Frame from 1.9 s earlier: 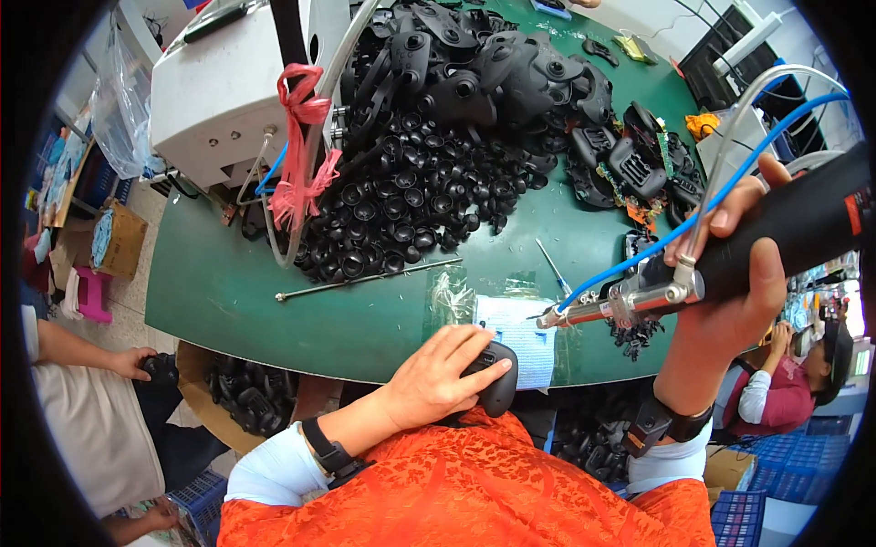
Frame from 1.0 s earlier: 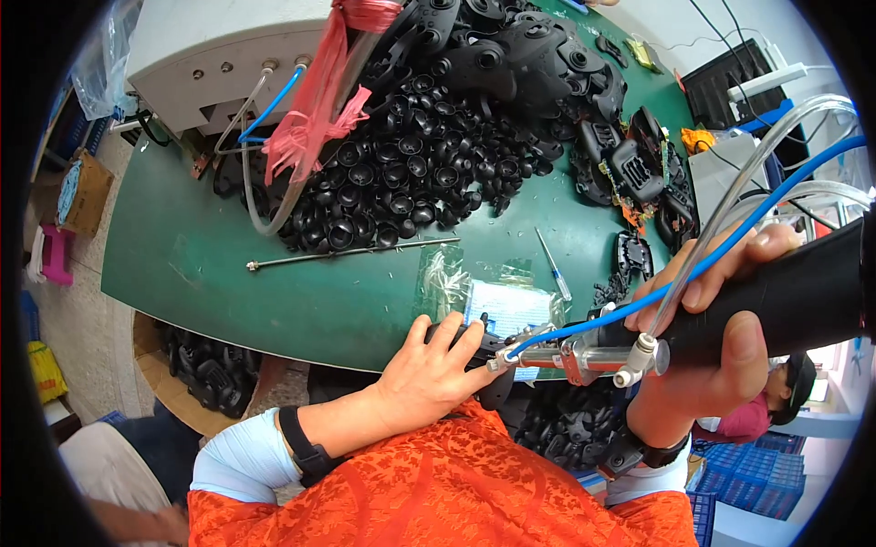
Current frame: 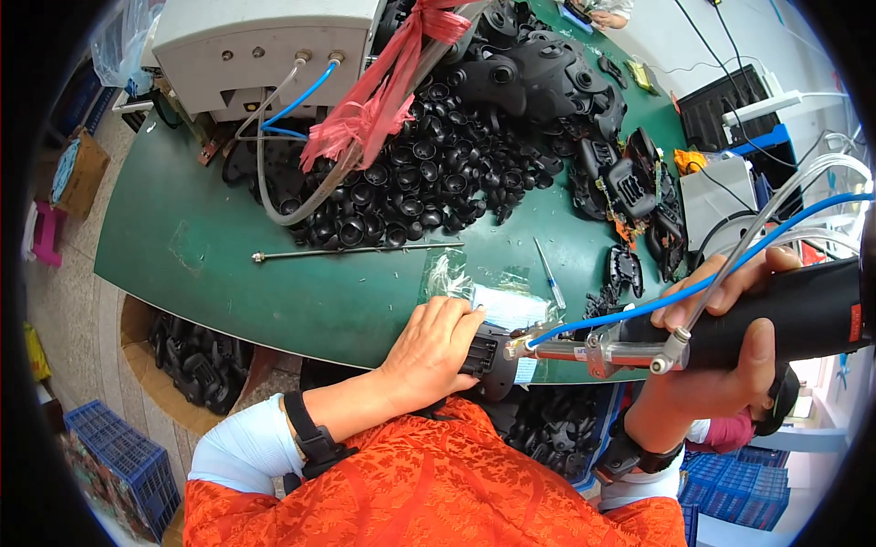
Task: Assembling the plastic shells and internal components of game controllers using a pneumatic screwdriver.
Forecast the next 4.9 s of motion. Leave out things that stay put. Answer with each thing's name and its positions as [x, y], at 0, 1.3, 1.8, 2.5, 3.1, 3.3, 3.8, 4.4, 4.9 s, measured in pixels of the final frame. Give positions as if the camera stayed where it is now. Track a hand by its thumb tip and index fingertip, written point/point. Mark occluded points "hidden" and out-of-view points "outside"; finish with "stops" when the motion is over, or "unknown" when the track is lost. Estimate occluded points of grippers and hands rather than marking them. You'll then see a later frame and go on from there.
black pneumatic screwdriver: [739, 325] [720, 300] [731, 272] [723, 245] [742, 233] stops
black controller back shell with orange circuit board: [485, 356] [481, 349] [488, 354] [497, 344] [493, 294] [499, 299] [491, 283] [485, 270] [467, 264]
black controller front shell: hidden hidden hidden hidden hidden hidden [515, 299] [513, 295] [530, 273]
left hand: [469, 377]/[484, 313] [466, 365]/[467, 304] [469, 368]/[474, 305] [491, 358]/[484, 301] [501, 319]/[462, 276] [513, 317]/[470, 254] [512, 259]/[503, 249] [471, 229]/[507, 246] [445, 231]/[481, 238]
right hand: [771, 331]/[772, 224] [763, 308]/[754, 192] [698, 276]/[713, 171] [618, 266]/[667, 183] [709, 259]/[763, 250] [504, 339]/[553, 266] [542, 315]/[548, 256] [556, 303]/[561, 279] [488, 323]/[511, 286]

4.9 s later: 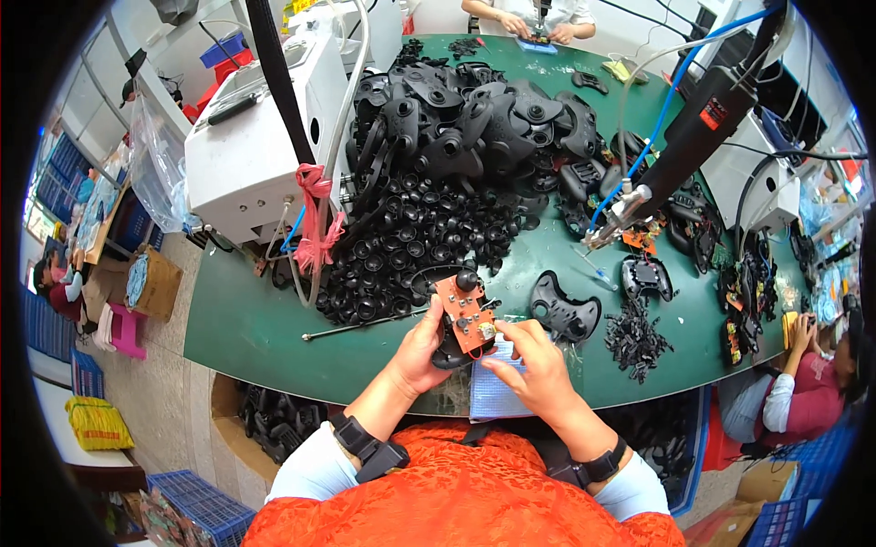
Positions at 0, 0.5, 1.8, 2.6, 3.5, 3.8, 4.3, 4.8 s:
black controller back shell with orange circuit board: [461, 316] [472, 347] [468, 366] stops
small hand screwdriver with clear blue handle: [597, 269] [597, 269] [597, 269] [597, 269] [597, 269] [597, 269] [597, 269] [603, 295]
left hand: [432, 294]/[473, 291] [462, 340]/[473, 322] [434, 373]/[449, 341] [432, 375]/[442, 342] [431, 376]/[440, 334] [431, 376]/[439, 332] [434, 383]/[433, 333] [455, 401]/[472, 341]
right hand: [487, 362]/[499, 326] [510, 366]/[513, 342] [503, 373]/[507, 350] [500, 370]/[503, 349] [504, 401]/[505, 354] [504, 397]/[505, 358] [577, 361]/[583, 340] [611, 321]/[611, 296]

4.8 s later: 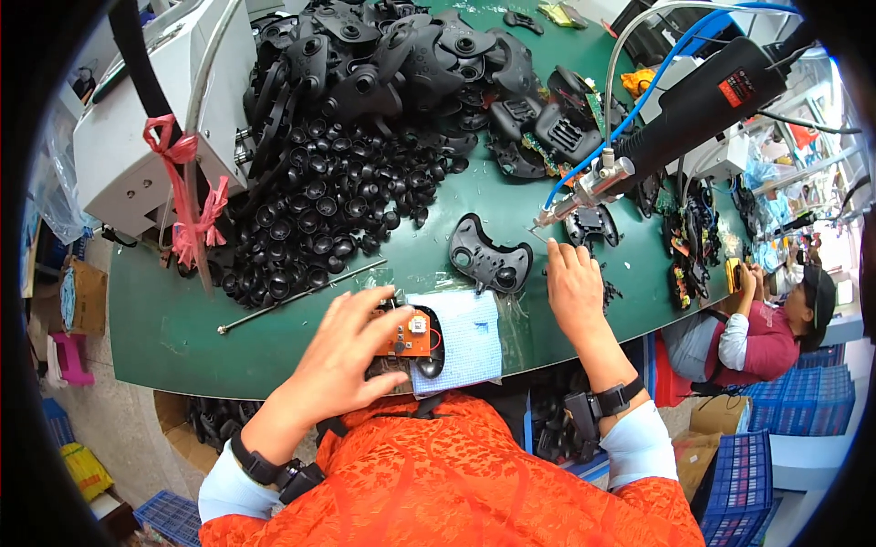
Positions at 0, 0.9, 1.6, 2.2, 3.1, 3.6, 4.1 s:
black controller back shell with orange circuit board: [408, 335] [442, 331] [446, 340] [450, 340] [452, 340] [443, 339] [436, 330]
small hand screwdriver with clear blue handle: [550, 243] [467, 348] [479, 342] [463, 338] [475, 345] [494, 341] [466, 346]
left hand: [397, 378]/[406, 310] [438, 362]/[444, 304] [450, 350]/[444, 312] [448, 340]/[441, 321] [449, 337]/[440, 321] [448, 360]/[432, 310] [435, 331]/[428, 298]
right hand: [555, 269]/[554, 243] [494, 378]/[482, 352] [487, 369]/[481, 347] [476, 372]/[472, 352] [481, 366]/[476, 345] [490, 360]/[492, 332] [470, 357]/[463, 335]

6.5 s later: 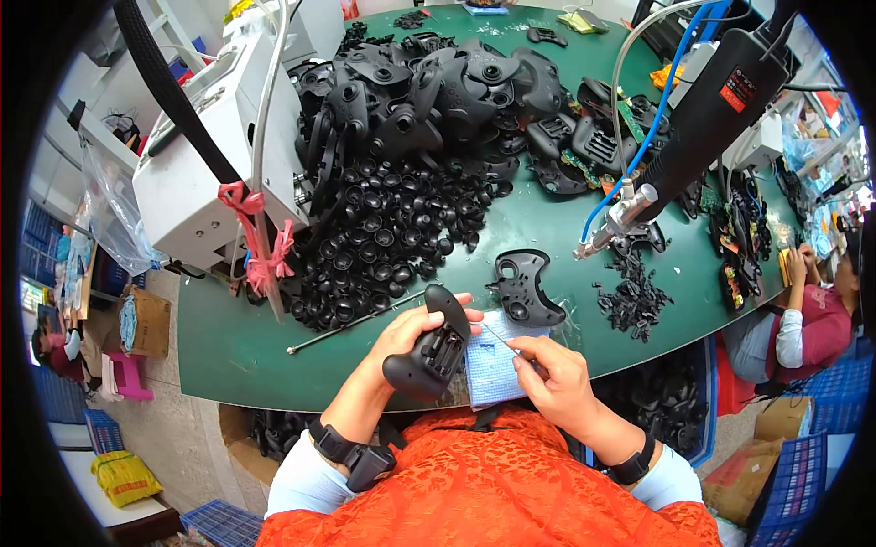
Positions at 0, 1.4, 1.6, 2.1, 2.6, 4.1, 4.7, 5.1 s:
black controller back shell with orange circuit board: [433, 347] [481, 350] [484, 350] stops
small hand screwdriver with clear blue handle: [512, 347] [532, 325] [525, 357] [523, 352] [513, 354] [506, 354] stops
left hand: [440, 316]/[468, 297] [490, 367]/[491, 320] [492, 364]/[493, 318] [494, 354]/[491, 317] [486, 350]/[487, 318] [483, 350]/[475, 329] stops
right hand: [520, 361]/[512, 344] [530, 348]/[537, 340] [535, 336]/[548, 330] [532, 367]/[522, 342] [522, 365]/[529, 363] [510, 362]/[524, 367] [511, 364]/[524, 367] [511, 370]/[518, 371]

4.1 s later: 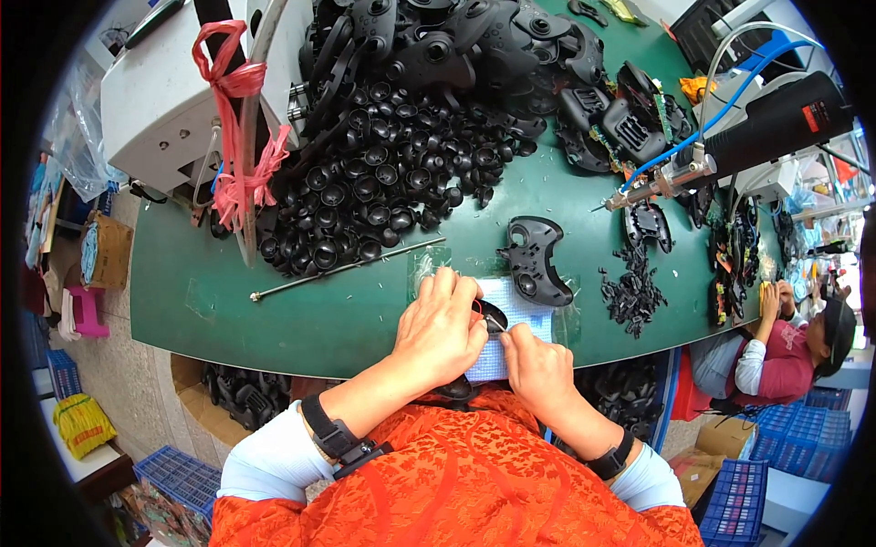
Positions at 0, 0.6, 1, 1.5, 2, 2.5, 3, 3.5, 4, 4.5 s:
black controller back shell with orange circuit board: [485, 321] [484, 323] [485, 323] [476, 323] [451, 335] [443, 331] [469, 310] [485, 315] [490, 315] [507, 307]
small hand screwdriver with clear blue handle: [501, 328] [501, 328] [497, 332] [517, 326] [513, 312] [515, 316] [529, 320] [477, 372] [543, 323] [539, 326]
left hand: [478, 321]/[473, 296] [477, 320]/[472, 296] [475, 322]/[472, 298] [478, 323]/[471, 296] [458, 312]/[451, 261] [432, 387]/[415, 303] [464, 358]/[454, 276] [469, 376]/[471, 285] [483, 368]/[491, 289] [492, 342]/[519, 319]
right hand: [505, 338]/[519, 345] [505, 340]/[519, 345] [502, 346]/[510, 348] [517, 328]/[524, 327] [503, 339]/[511, 312] [497, 350]/[511, 316] [528, 337]/[529, 322] [493, 379]/[492, 372] [551, 339]/[552, 328] [554, 348]/[549, 326]

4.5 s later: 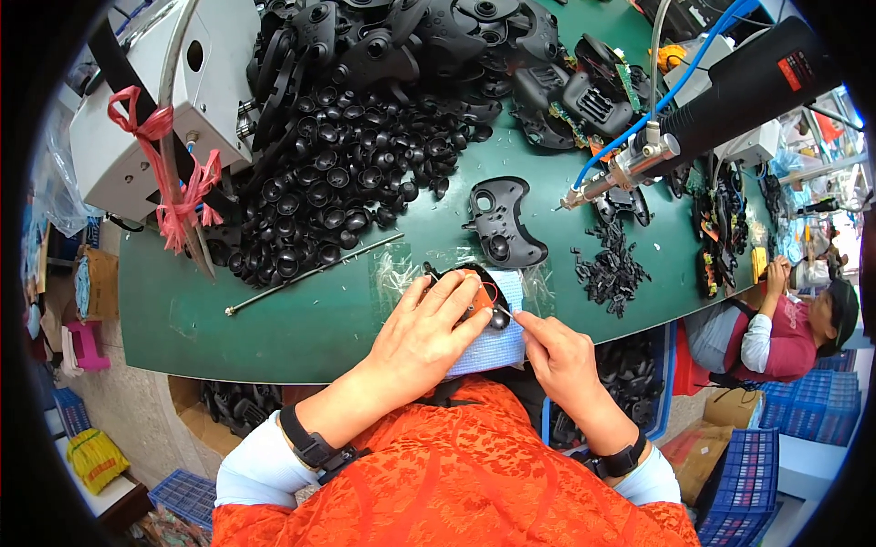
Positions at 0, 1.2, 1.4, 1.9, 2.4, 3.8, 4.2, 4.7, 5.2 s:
black controller back shell with orange circuit board: [474, 298] [461, 306] [461, 306] [459, 306] [449, 305] [454, 306] [458, 303] [464, 300] [445, 287]
small hand screwdriver with clear blue handle: [511, 315] [507, 330] [506, 330] [504, 326] [500, 323] [511, 331] [517, 329] [516, 316] [530, 281]
left hand: [462, 335]/[486, 309] [460, 343]/[481, 325] [463, 344]/[481, 327] [465, 345]/[482, 327] [474, 346]/[476, 326] [484, 347]/[481, 335] [475, 342]/[485, 324] [456, 347]/[470, 292] [440, 326]/[436, 254]
right hand: [529, 336]/[521, 314] [525, 346]/[513, 324] [527, 346]/[516, 325] [536, 345]/[507, 318] [529, 343]/[500, 315] [520, 338]/[507, 323] [521, 347]/[519, 325] [503, 345]/[517, 314] [523, 313]/[540, 276]

